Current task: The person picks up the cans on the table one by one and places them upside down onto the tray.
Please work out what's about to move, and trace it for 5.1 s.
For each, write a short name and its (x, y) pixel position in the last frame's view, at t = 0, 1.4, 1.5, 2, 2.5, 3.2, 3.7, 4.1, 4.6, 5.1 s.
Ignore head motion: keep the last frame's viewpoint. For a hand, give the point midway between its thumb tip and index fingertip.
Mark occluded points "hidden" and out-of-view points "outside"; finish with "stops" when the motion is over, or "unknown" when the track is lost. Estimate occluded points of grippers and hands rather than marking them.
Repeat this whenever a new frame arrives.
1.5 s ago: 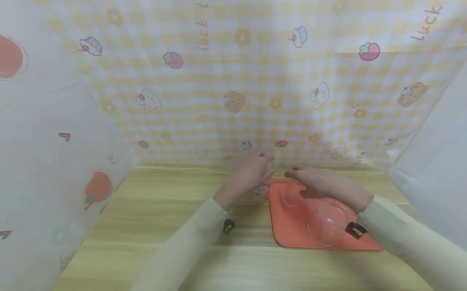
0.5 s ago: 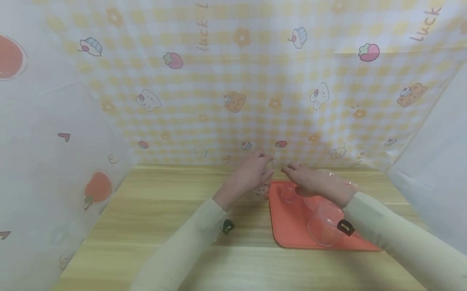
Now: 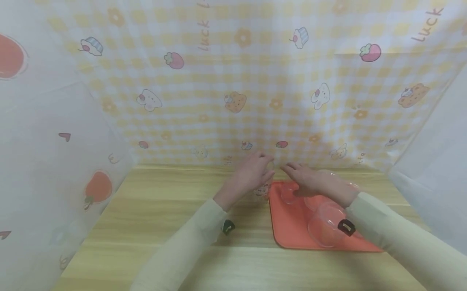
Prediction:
clear plastic can with floral label: (262, 188) (260, 185) (258, 185) (251, 184) (247, 185) (243, 186) (241, 185) (240, 184) stops
left hand: (272, 166) (267, 163) (264, 162) (254, 158) (246, 159) (234, 162) (227, 162) (221, 162) (216, 162) (215, 160)
right hand: (286, 180) (293, 173) (294, 173) (300, 173) (305, 176) (305, 176) (308, 177) (309, 179) (307, 178) (301, 177)

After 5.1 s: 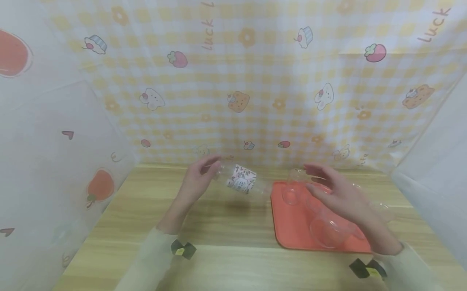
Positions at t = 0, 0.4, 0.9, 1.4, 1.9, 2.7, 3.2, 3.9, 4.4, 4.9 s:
clear plastic can with floral label: (244, 180) (246, 178) (247, 174) (248, 172) (251, 171) (258, 171) (259, 171) (262, 168) (267, 168) (274, 168)
left hand: (217, 160) (218, 159) (215, 158) (215, 156) (217, 157) (224, 159) (222, 161) (211, 164) (206, 166) (202, 167)
right hand: (304, 177) (300, 177) (293, 175) (288, 173) (281, 170) (277, 170) (279, 168) (283, 167) (288, 165) (295, 164)

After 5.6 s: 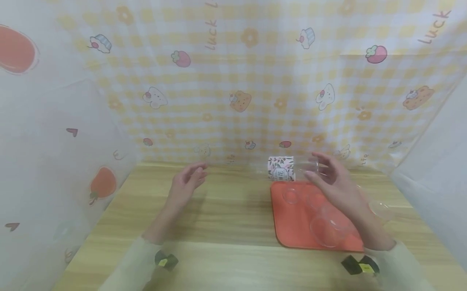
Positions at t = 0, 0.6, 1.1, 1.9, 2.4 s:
clear plastic can with floral label: (286, 168) (295, 171) (303, 175) (308, 184) (308, 193)
left hand: (200, 168) (192, 171) (189, 172) (186, 175) (181, 175)
right hand: (308, 164) (317, 166) (325, 171) (325, 177) (319, 182)

